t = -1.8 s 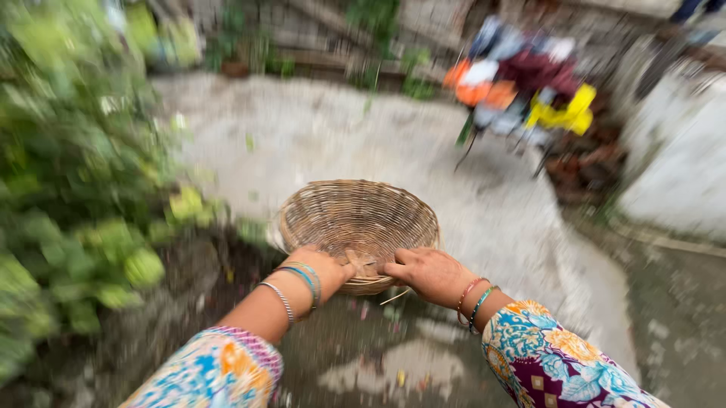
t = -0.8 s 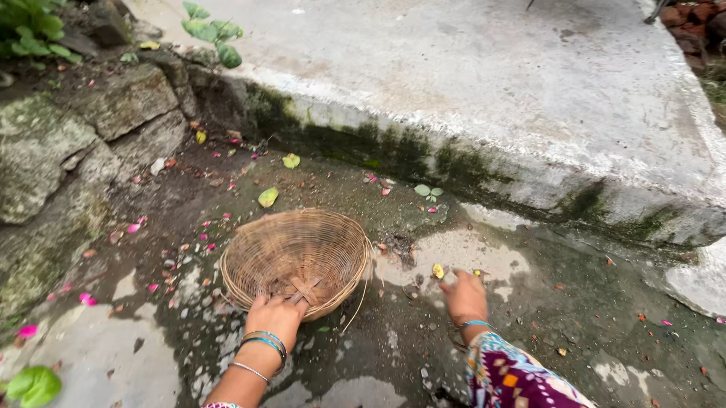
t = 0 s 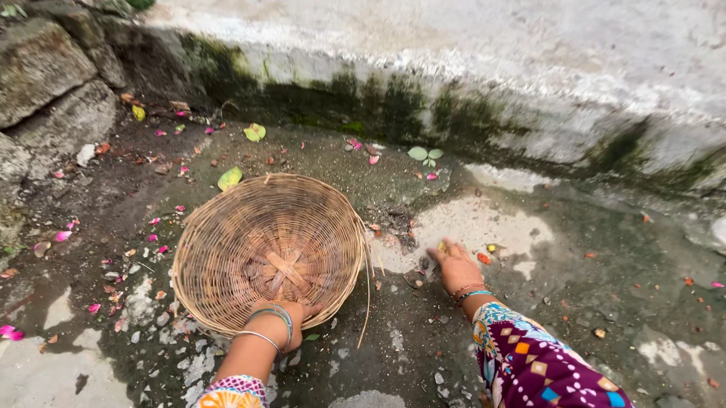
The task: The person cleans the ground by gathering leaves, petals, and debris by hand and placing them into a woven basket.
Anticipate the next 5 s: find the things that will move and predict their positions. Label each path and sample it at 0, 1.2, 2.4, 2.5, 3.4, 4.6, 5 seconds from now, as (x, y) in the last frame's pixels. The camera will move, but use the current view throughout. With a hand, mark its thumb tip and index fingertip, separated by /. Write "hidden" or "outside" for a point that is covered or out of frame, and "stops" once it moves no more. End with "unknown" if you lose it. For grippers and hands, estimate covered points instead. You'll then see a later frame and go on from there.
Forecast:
woven wicker basket: (270, 252) (272, 254) (263, 247) (256, 244) (188, 253) (166, 260) (169, 262)
small yellow leaf: (442, 246) (312, 276) (315, 279) (307, 277) (250, 282) (232, 277) (233, 274)
short dark twig: hidden (333, 280) hidden hidden (265, 263) (248, 263) (252, 253)
left hand: (278, 346)/(322, 308) (296, 336)/(332, 306) (298, 314)/(311, 301) (287, 315)/(298, 302) (252, 322)/(259, 308) (222, 338)/(237, 315) (223, 341)/(239, 318)
right hand: (446, 264)/(429, 247) (415, 248)/(405, 242) (545, 309)/(558, 269) (516, 288)/(539, 256) (395, 268)/(419, 235) (332, 242)/(353, 207) (312, 200)/(321, 178)

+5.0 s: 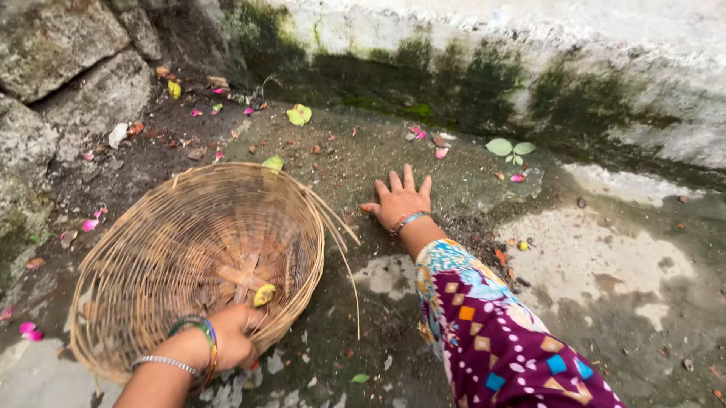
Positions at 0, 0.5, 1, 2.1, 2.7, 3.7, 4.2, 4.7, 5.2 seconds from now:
woven wicker basket: (200, 267) (194, 266) (200, 266) (194, 271) (188, 273) (228, 243) (228, 246) (231, 248) (225, 236)
small yellow leaf: (263, 296) (263, 295) (263, 294) (264, 298) (259, 297) (286, 258) stops
short dark twig: (290, 263) (291, 262) (286, 267) (286, 268) (282, 266) (300, 235) stops
pile of dirt and debris: (497, 261) (497, 261) (473, 250) stops
left hand: (249, 367)/(271, 339) (247, 361)/(262, 330) (248, 357)/(264, 329) (250, 361)/(264, 333) (247, 360)/(260, 334) (278, 321)/(329, 280) (279, 321)/(327, 279) (279, 325)/(330, 283) (283, 327)/(328, 276)
right hand: (365, 205)/(377, 178) (566, 236)/(571, 220) (504, 254)/(541, 232) (357, 268)/(382, 227) (421, 320)/(422, 271) (482, 173)/(507, 157) (418, 171)/(427, 144) (402, 182)/(413, 140) (423, 177)/(421, 175)

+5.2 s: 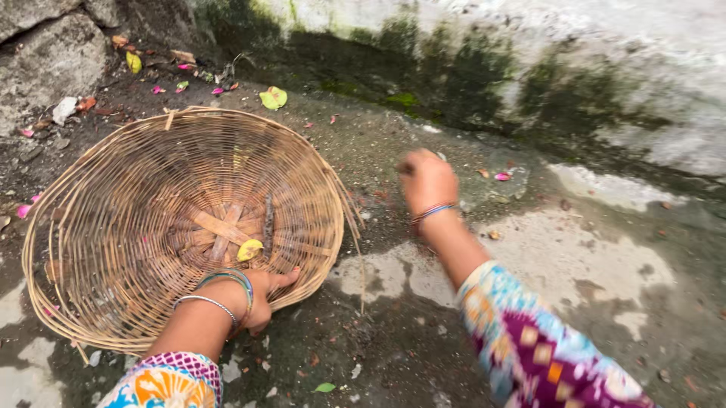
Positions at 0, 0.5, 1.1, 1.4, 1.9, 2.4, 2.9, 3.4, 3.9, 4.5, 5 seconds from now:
woven wicker basket: (185, 227) (188, 225) (183, 224) (186, 227) (188, 230) (186, 228) (182, 224) (227, 241) (243, 247) stops
small yellow leaf: (250, 249) (239, 257) (237, 255) (238, 256) (240, 256) (235, 256) (232, 255) (245, 280) (256, 280) stops
short dark twig: (268, 223) (265, 239) (262, 239) (264, 235) (264, 241) (261, 241) (257, 248) hidden hidden hidden hidden
sprig of small green leaves: hidden (433, 207) (373, 159) (279, 247) (281, 247) (277, 246) (274, 247) (276, 295) (286, 290) stops
pink petal: (501, 176) (501, 176) (501, 176) (501, 176) (500, 175) (498, 175) (406, 214) (281, 268) (298, 263) stops
pale pink petal: hidden (430, 208) (376, 166) hidden hidden hidden hidden (241, 330) (238, 353) hidden hidden
left hand: (248, 327)/(299, 273) (248, 331)/(301, 275) (248, 331)/(299, 272) (253, 331)/(302, 271) (251, 331)/(302, 275) (249, 331)/(299, 273) (249, 332)/(298, 275) (229, 364)/(255, 347) (113, 384)/(155, 320) outside outside
right hand: (403, 172)/(401, 170) (423, 177)/(423, 164) (380, 166)/(371, 161) (399, 149)/(403, 139) (471, 178)/(473, 178) (499, 191)/(486, 166) (469, 169)/(465, 160) (398, 241)/(407, 222) (366, 283)/(397, 221) outside outside

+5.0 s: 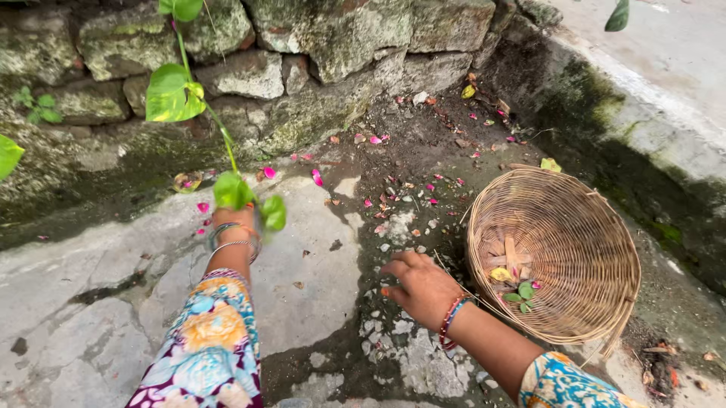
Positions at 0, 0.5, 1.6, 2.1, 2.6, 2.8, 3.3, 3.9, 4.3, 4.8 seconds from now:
woven wicker basket: (552, 255) (552, 255) (552, 255) (545, 245) (585, 322) (602, 334) (619, 341) (628, 344) (634, 347) (647, 384)
small yellow leaf: (499, 274) (499, 274) hidden (508, 283) (505, 317) (544, 337) (585, 353) (587, 354) (590, 354) hidden
sprig of small green leaves: (522, 296) (522, 296) hidden (540, 298) (522, 354) (533, 358) (546, 363) (552, 362) (555, 360) hidden
large round green leaf: (233, 190) (236, 182) (254, 163) outside outside (699, 405) (670, 361) (634, 366) (623, 359) (589, 341)
pile of dirt and debris: (660, 368) (660, 368) (660, 368) (660, 368) (660, 368) (660, 368) (646, 381) (625, 388) (622, 390) (636, 389)
pink petal: (537, 284) (537, 284) (537, 284) (549, 283) (532, 349) (541, 354) (549, 356) (552, 355) (552, 354) hidden
left hand: (248, 206)/(231, 195) (276, 208)/(270, 202) (324, 193)/(320, 204) (491, 250)/(479, 244) (559, 254)/(539, 240) (576, 263)/(561, 236) (595, 270)/(583, 244) (615, 277)/(601, 254) (633, 278)/(619, 253) outside/(710, 262)
right hand: (388, 294)/(385, 269) (347, 272)/(347, 264) (424, 203)/(414, 198) outside outside (717, 400)/outside (691, 375)/(696, 371) (648, 381)/(650, 363) (632, 382)/(638, 355) (633, 364)/(626, 356)

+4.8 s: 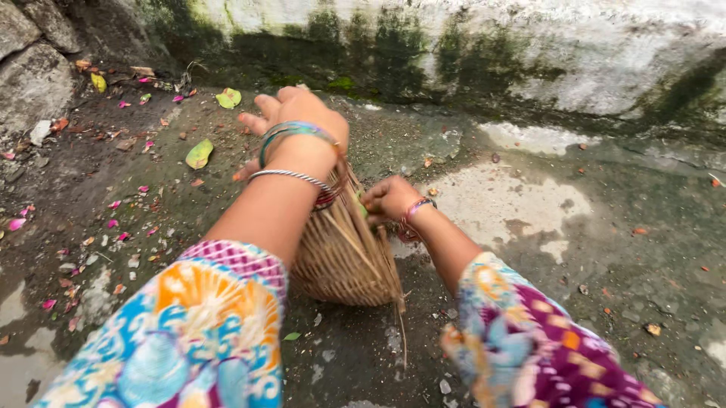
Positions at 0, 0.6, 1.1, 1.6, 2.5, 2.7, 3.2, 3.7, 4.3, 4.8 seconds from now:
woven wicker basket: (346, 238) (337, 226) (335, 223) (293, 219) (313, 243) (310, 234) (214, 246) (230, 237) (247, 238) (270, 211)
small yellow leaf: hidden hidden (337, 243) (308, 246) hidden hidden (297, 237) (304, 240) (317, 245) (329, 210)
short dark twig: hidden hidden hidden hidden hidden hidden (250, 298) (251, 294) (271, 295) (289, 262)
sprig of small green leaves: hidden hidden hidden hidden hidden hidden (277, 282) (278, 282) (294, 286) (313, 253)
large round green leaf: (362, 207) (439, 205) (369, 203) (420, 176) (363, 230) (361, 188) (392, 181) (359, 234) (325, 222) (291, 229)
pile of dirt and debris: (389, 224) (363, 227) (345, 228) (309, 238) (330, 239) (335, 240) (296, 229) (300, 233) (311, 239) (331, 200)
pink petal: hidden hidden (346, 254) (310, 256) hidden hidden (301, 250) (302, 253) (319, 261) (328, 223)
left hand: (327, 120)/(287, 98) (325, 137)/(282, 108) (299, 142)/(272, 113) (242, 143)/(234, 121) (309, 134)/(260, 104) (296, 132)/(263, 112) (114, 251)/(117, 230) (127, 232)/(128, 207) (152, 226)/(152, 203) (185, 222)/(169, 194)
right hand: (381, 203)/(376, 200) (439, 219)/(452, 210) (369, 196)/(367, 201) (424, 182)/(424, 180) (364, 214)/(363, 208) (364, 182)/(364, 176) (393, 181)/(388, 178) (380, 248)/(365, 243) (392, 215)/(373, 186) (417, 187)/(417, 164)

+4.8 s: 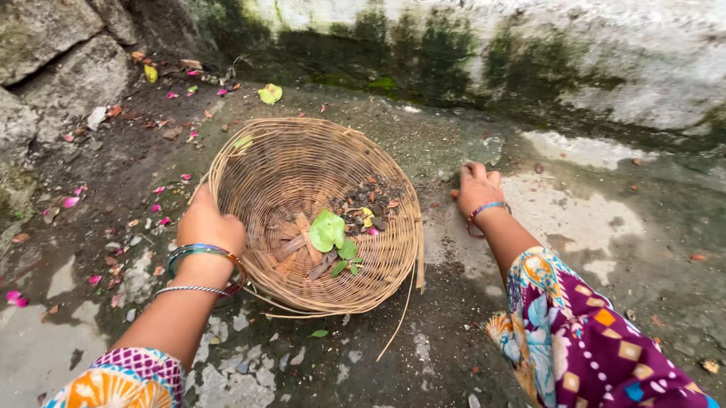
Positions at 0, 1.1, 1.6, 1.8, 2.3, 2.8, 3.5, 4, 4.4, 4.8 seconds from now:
woven wicker basket: (314, 215) (323, 196) (349, 186) (385, 196) (508, 239) (493, 237) (494, 243) (495, 226) (492, 220) (505, 232)
small yellow leaf: (366, 215) (385, 177) (413, 182) (461, 198) (576, 254) (561, 251) (562, 261) (576, 255) (570, 246) (584, 257)
short dark twig: (323, 265) (365, 238) (381, 236) (416, 250) (514, 298) (505, 299) (496, 301) (509, 293) (509, 287) (513, 297)
sprig of small green leaves: (347, 257) (382, 221) (401, 225) (439, 243) (544, 295) (535, 294) (525, 301) (539, 291) (536, 285) (545, 297)
large round green leaf: (327, 231) (359, 205) (379, 203) (420, 214) (525, 260) (514, 262) (511, 265) (524, 258) (521, 252) (530, 261)
pile of dirt and debris: (366, 204) (382, 167) (413, 170) (461, 185) (580, 242) (568, 239) (568, 250) (582, 243) (576, 235) (589, 249)
pink petal: (372, 231) (396, 189) (421, 196) (468, 215) (581, 275) (569, 268) (566, 282) (580, 275) hidden hidden
left hand: (226, 218)/(212, 189) (276, 236)/(232, 229) (297, 229)/(264, 201) (315, 220)/(300, 194) (430, 235)/(424, 205) (417, 236)/(412, 209) (420, 237)/(410, 202) (422, 223)/(422, 196) (422, 224)/(422, 204) (425, 230)/(427, 197)
right hand: (453, 196)/(455, 172) (509, 188)/(535, 160) (469, 208)/(465, 200) (626, 273)/(634, 267) (718, 373)/(719, 363) (634, 318)/(637, 309) (651, 297)/(643, 258) outside outside outside

